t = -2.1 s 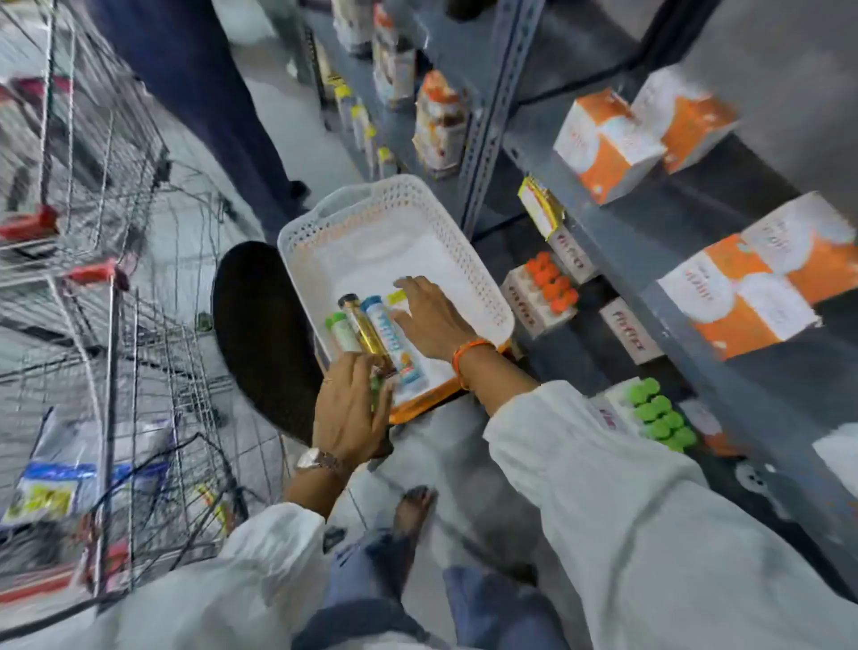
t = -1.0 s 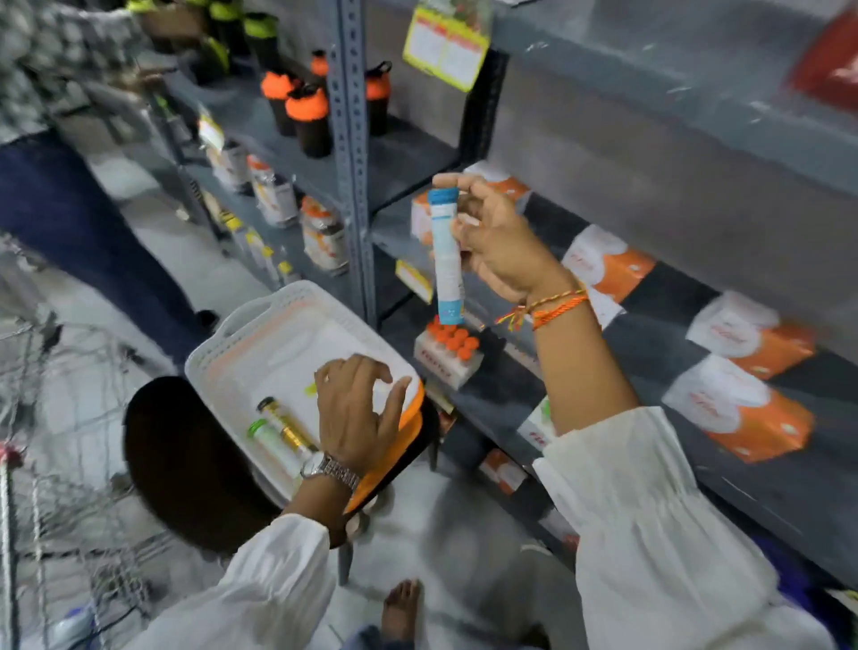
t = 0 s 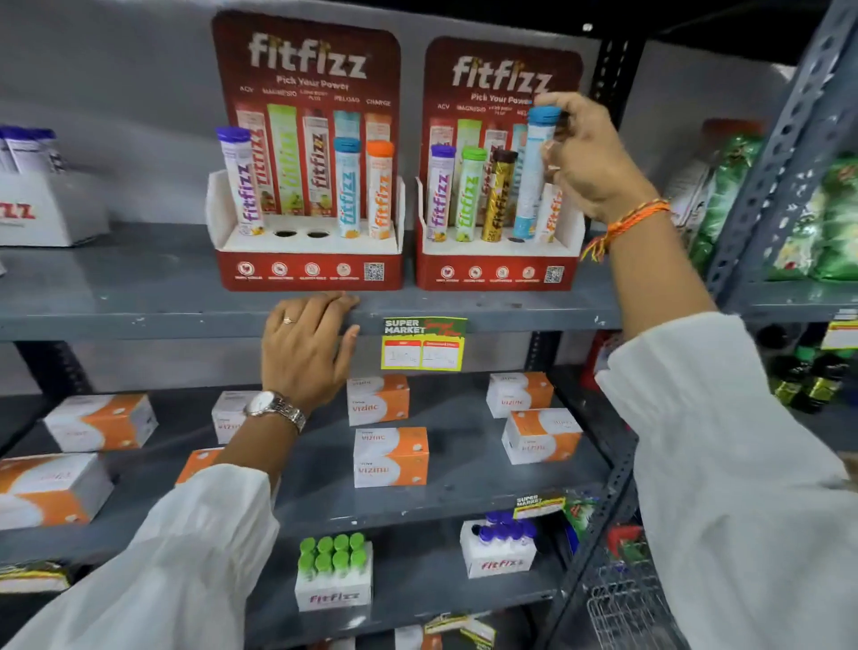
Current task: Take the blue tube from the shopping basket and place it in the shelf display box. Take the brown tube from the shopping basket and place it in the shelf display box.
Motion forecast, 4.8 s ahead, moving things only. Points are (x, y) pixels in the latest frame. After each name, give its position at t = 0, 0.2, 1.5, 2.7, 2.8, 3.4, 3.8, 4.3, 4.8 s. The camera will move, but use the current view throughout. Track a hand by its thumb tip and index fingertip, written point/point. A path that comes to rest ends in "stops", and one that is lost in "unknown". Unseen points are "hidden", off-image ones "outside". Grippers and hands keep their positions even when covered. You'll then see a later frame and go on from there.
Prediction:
blue fitfizz tube: (534, 173) (532, 184) (528, 186) (514, 193) stops
left hand: (351, 322)/(345, 299) (350, 321)/(343, 297) (350, 323)/(342, 296) (246, 396)/(235, 354) (172, 450)/(163, 413) outside outside outside outside
right hand: (548, 160)/(535, 113) (543, 173)/(535, 132) (531, 169)/(537, 135) (332, 264)/(344, 207) (238, 329)/(240, 273) outside outside outside outside

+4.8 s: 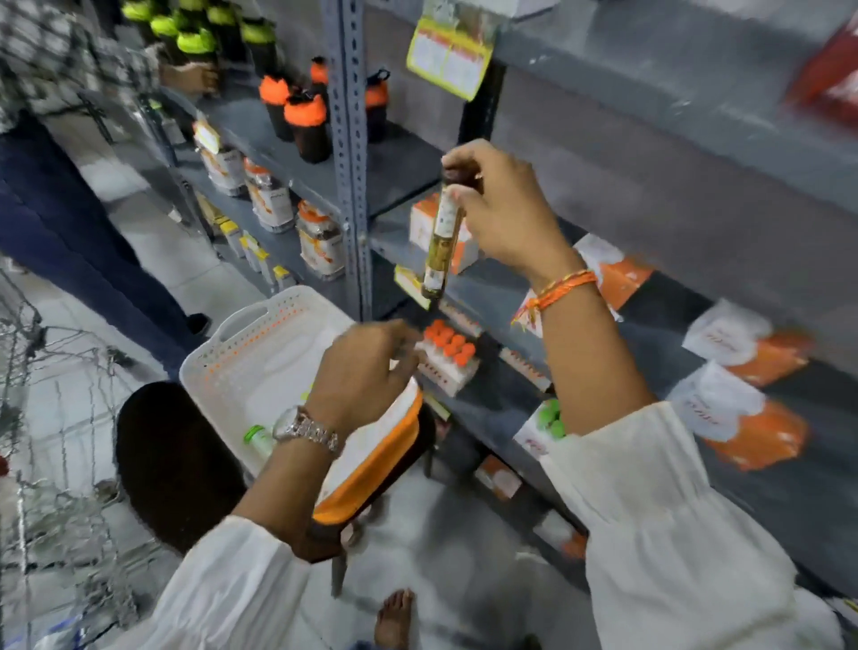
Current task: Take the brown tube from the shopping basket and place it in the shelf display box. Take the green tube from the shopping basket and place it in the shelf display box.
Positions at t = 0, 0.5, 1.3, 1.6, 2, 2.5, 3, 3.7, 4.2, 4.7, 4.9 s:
brown fitfizz tube: (444, 235) outside outside outside outside outside outside outside stops
green fitfizz tube: (267, 449) (267, 449) (267, 449) (267, 449) (267, 449) (267, 449) (267, 449) (267, 449) (267, 449) (278, 461) (289, 435)
left hand: (419, 348)/(420, 340) (748, 114)/(749, 77) (770, 121)/(762, 108) (774, 119)/(762, 108) (770, 121)/(757, 109) (768, 123)/(761, 106) (769, 124)/(759, 111) (378, 382)/(381, 358) (315, 516)/(316, 507) stops
right hand: (461, 188)/(448, 165) outside outside outside outside outside outside (406, 246)/(412, 223) (255, 433)/(257, 411) (258, 449)/(255, 432) (274, 421)/(271, 404)

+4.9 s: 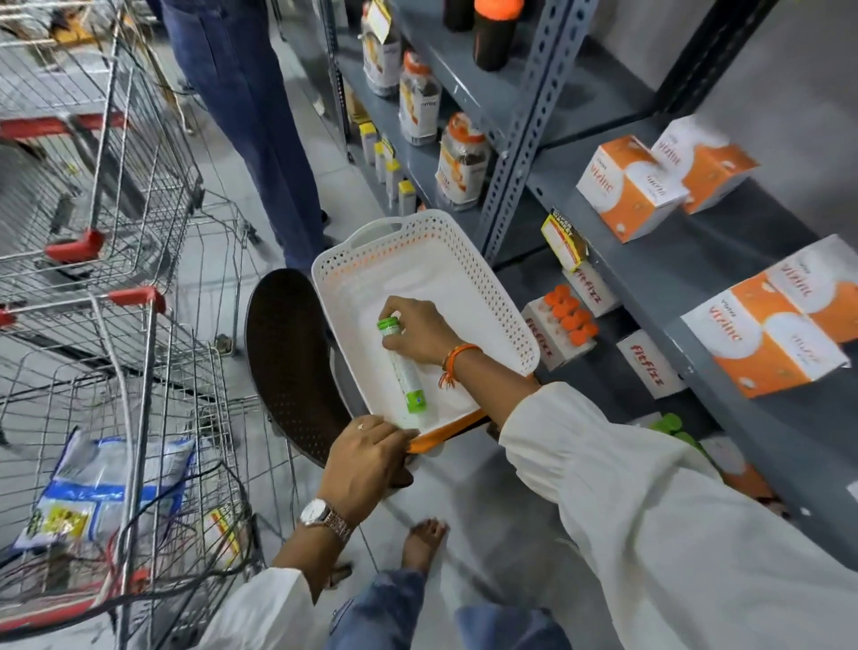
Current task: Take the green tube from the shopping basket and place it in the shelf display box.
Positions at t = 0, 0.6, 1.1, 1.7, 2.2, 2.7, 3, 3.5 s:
green fitfizz tube: (402, 365) (737, 210) hidden hidden hidden hidden hidden hidden
left hand: (411, 454)/(413, 439) (606, 297)/(602, 286) outside outside outside outside outside outside
right hand: (388, 343)/(388, 326) (724, 163)/(744, 121) unknown

